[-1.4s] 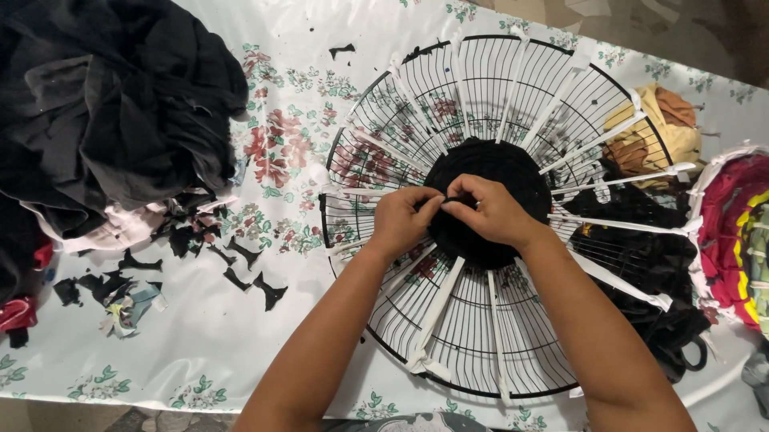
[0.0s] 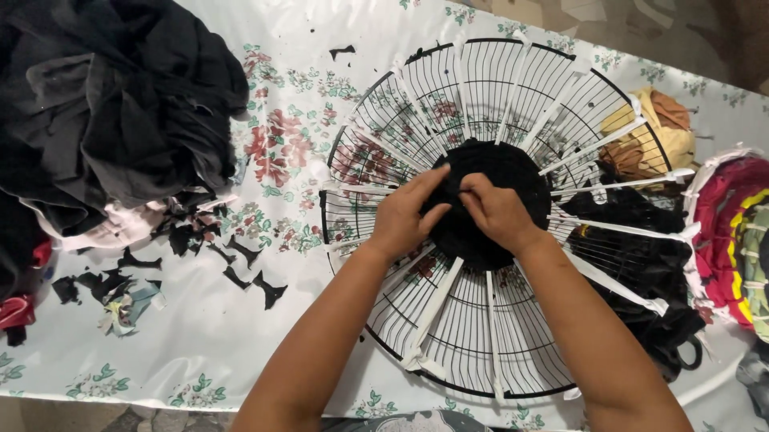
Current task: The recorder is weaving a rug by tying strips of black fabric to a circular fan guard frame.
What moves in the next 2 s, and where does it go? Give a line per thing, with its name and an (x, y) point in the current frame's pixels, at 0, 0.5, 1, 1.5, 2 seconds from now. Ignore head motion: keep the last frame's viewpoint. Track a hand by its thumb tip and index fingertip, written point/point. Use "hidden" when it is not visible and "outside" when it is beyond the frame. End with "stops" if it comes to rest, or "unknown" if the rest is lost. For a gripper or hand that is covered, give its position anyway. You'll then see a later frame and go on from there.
black fabric strip: (452, 190) (428, 172) (445, 184) (428, 170) (452, 183)
left hand: (449, 207)/(440, 160) (411, 177)/(409, 178) (431, 196)/(421, 152) (401, 172)/(403, 166) (442, 195)/(440, 177)
right hand: (466, 193)/(467, 183) (491, 177)/(494, 168) (461, 185)/(462, 174) (480, 178)/(482, 172) (464, 183)/(463, 176)

